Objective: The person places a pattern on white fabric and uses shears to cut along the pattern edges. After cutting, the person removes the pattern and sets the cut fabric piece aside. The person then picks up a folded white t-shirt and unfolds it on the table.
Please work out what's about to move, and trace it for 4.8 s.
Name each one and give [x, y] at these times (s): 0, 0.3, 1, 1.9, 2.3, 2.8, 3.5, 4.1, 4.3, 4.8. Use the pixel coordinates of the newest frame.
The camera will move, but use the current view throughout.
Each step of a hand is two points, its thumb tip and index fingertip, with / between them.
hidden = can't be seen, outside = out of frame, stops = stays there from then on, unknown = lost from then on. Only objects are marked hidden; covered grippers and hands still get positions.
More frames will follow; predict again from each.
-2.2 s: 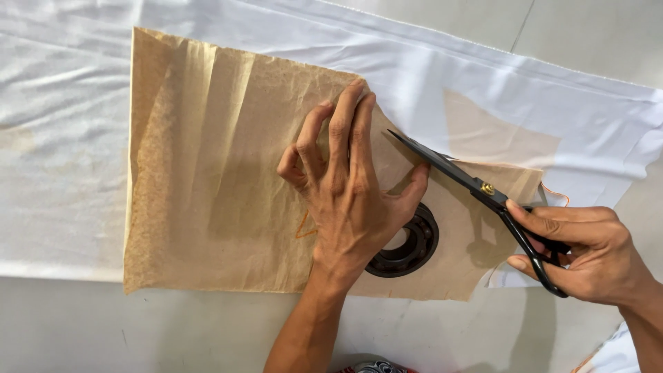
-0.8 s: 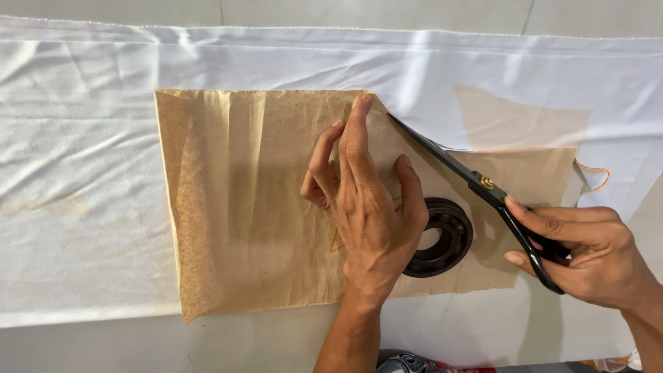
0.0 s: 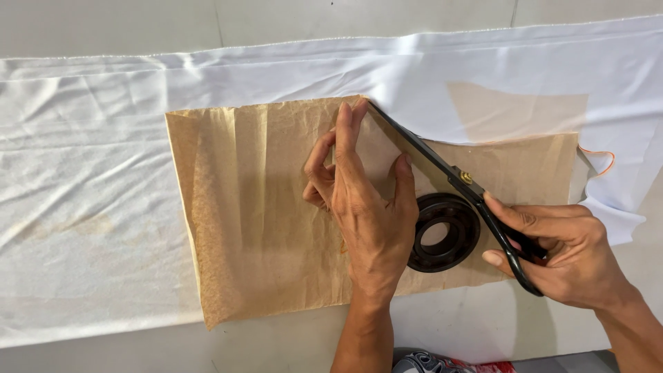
black tailor's shears: [464, 181] [462, 180] [443, 182] [423, 158] [416, 148] [486, 122] outside [640, 166] [584, 121] [536, 115]
curved white fabric offcut: [549, 88] [549, 88] [549, 88] [549, 88] [549, 88] [549, 88] outside [648, 200] stops
left hand: [395, 160]/[345, 110] [394, 158]/[353, 110] [392, 169]/[347, 114] [367, 187]/[341, 117] [367, 189]/[342, 122] [386, 175]/[374, 140] outside [223, 204]/[188, 197] [242, 161]/[239, 132] [278, 139]/[287, 107]
right hand: [485, 258]/[488, 195] [483, 260]/[484, 197] [455, 260]/[464, 201] [439, 240]/[446, 182] [430, 228]/[437, 169] [488, 203]/[505, 144] outside [662, 243]/outside [635, 196]/[617, 130] [621, 178]/[574, 115]

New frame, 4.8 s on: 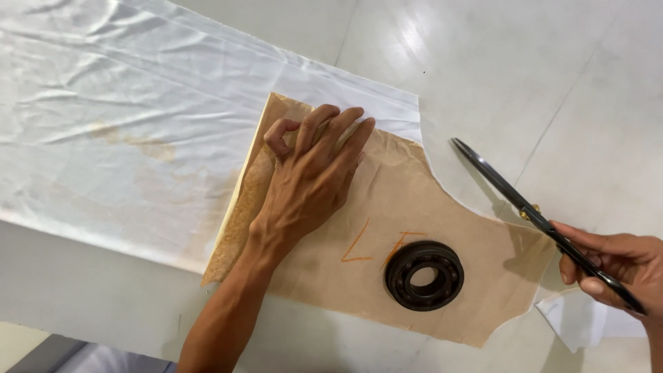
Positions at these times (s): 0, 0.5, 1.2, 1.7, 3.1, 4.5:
black tailor's shears: [531, 213] [506, 190] [524, 176] [511, 167] [473, 150] [440, 133]
left hand: [345, 146]/[367, 126] [344, 146]/[360, 142] [340, 142]/[355, 141] [338, 139]/[353, 140] [339, 142]/[348, 142] [324, 139]/[334, 148]
right hand: [580, 286]/[560, 225] [562, 250]/[535, 190] [582, 236]/[554, 177] [569, 230]/[539, 168] [526, 213]/[496, 150] [489, 197]/[463, 136]

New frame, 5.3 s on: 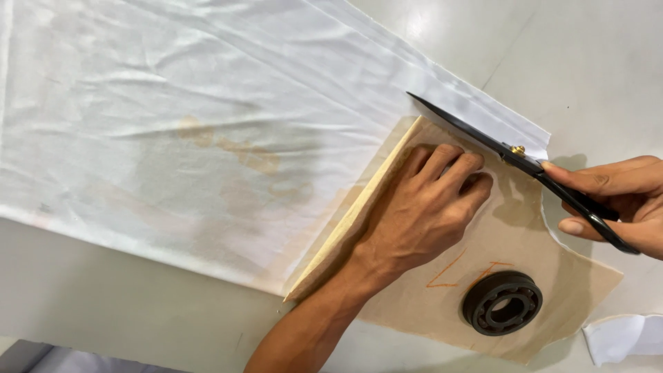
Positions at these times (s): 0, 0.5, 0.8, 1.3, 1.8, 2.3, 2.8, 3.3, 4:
black tailor's shears: [515, 156] [506, 150] [500, 146] [494, 139] [483, 132] [467, 120] [449, 104] [427, 87] [416, 70]
left hand: [469, 174]/[472, 188] [462, 177]/[473, 187] [464, 177]/[475, 184] [463, 182]/[470, 191] [464, 181]/[469, 194] [462, 178]/[466, 198] [461, 178]/[473, 186] [475, 194]/[480, 196] [484, 200]/[485, 214]
right hand: [561, 228]/[545, 163] [553, 224]/[536, 156] [552, 220]/[531, 152] [546, 214]/[526, 145] [534, 206]/[515, 138] [515, 194]/[497, 126] [499, 180]/[481, 107] [477, 168]/[460, 91] [467, 155]/[449, 73]

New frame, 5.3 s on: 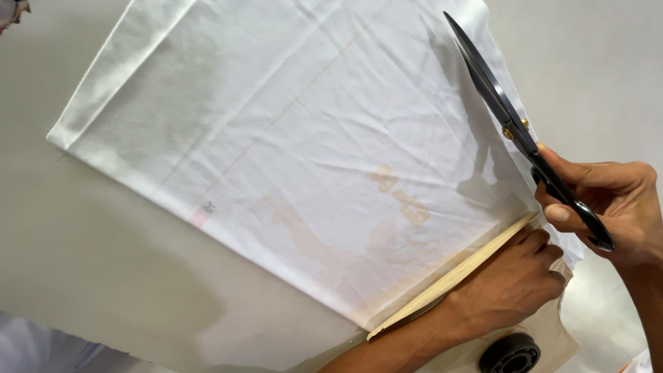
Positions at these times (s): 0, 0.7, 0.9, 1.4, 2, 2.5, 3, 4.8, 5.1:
black tailor's shears: [516, 130] [503, 103] [500, 96] [493, 77] [484, 49] [455, 6] outside outside outside
left hand: [548, 280]/[541, 282] [549, 279]/[544, 282] [546, 280]/[540, 284] [543, 280]/[541, 288] [541, 275]/[538, 289] [541, 276]/[538, 293] [536, 280]/[537, 288] outside [156, 275]/[174, 268]
right hand: [549, 214]/[544, 145] [535, 189]/[529, 120] [528, 186]/[524, 115] [524, 170]/[521, 98] [517, 140]/[506, 70] [496, 109]/[483, 32] [463, 85]/[460, 9] outside outside

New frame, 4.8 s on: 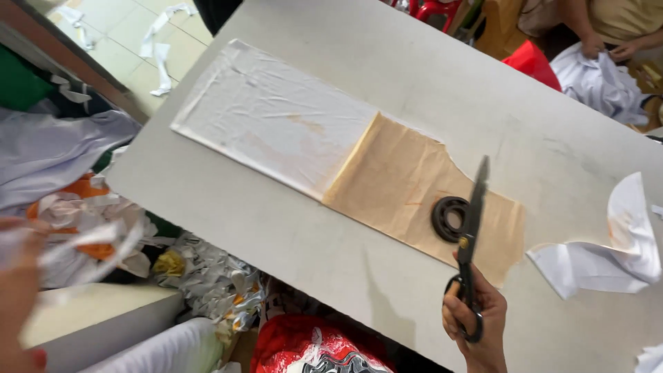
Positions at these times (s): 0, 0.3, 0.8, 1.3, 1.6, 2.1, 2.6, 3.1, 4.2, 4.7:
black tailor's shears: [466, 247] [321, 263] [315, 196] [279, 196] [218, 223] [178, 192] [190, 192] [187, 195] [193, 177] [201, 166]
long thin white fabric strip: [83, 247] [128, 150] stops
left hand: [39, 219]/[34, 224] [210, 275]/[222, 275] [168, 241]/[169, 237] [118, 162]/[120, 158] [110, 97]/[110, 91] [204, 119]/[218, 70] [205, 126]/[220, 76] stops
right hand: [443, 296]/[455, 253] [328, 315]/[332, 270] [296, 226]/[323, 201] [261, 238]/[285, 206] [202, 264]/[223, 233] [135, 214]/[176, 208] [147, 213]/[183, 205] [145, 216]/[181, 208] [154, 195]/[190, 189] [162, 184]/[197, 178]

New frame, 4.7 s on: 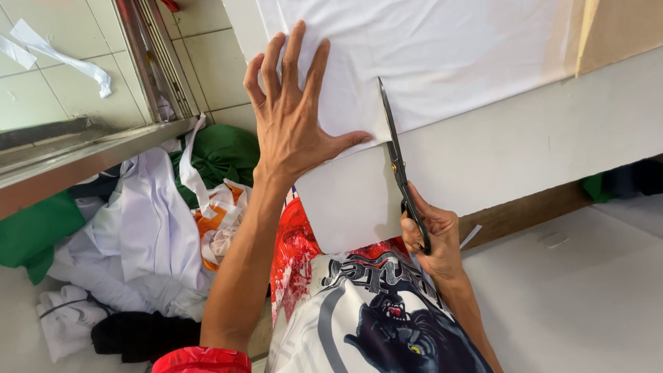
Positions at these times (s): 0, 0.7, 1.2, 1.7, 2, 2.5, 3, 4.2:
black tailor's shears: [399, 169] [397, 150] [391, 130] [387, 105] [389, 102] [385, 88] [377, 67] [364, 16]
left hand: [379, 135]/[327, 43] [378, 134]/[326, 41] [376, 132]/[325, 43] [371, 130]/[325, 41] [373, 131]/[324, 42] [373, 131]/[324, 39] [372, 130]/[323, 38] [375, 122]/[321, 36]
right hand: [404, 224]/[409, 184] [404, 206]/[407, 167] [397, 188]/[402, 149] [399, 164]/[398, 128] [403, 159]/[400, 123] [397, 146]/[398, 108] [387, 128]/[391, 88] [374, 81]/[376, 42]

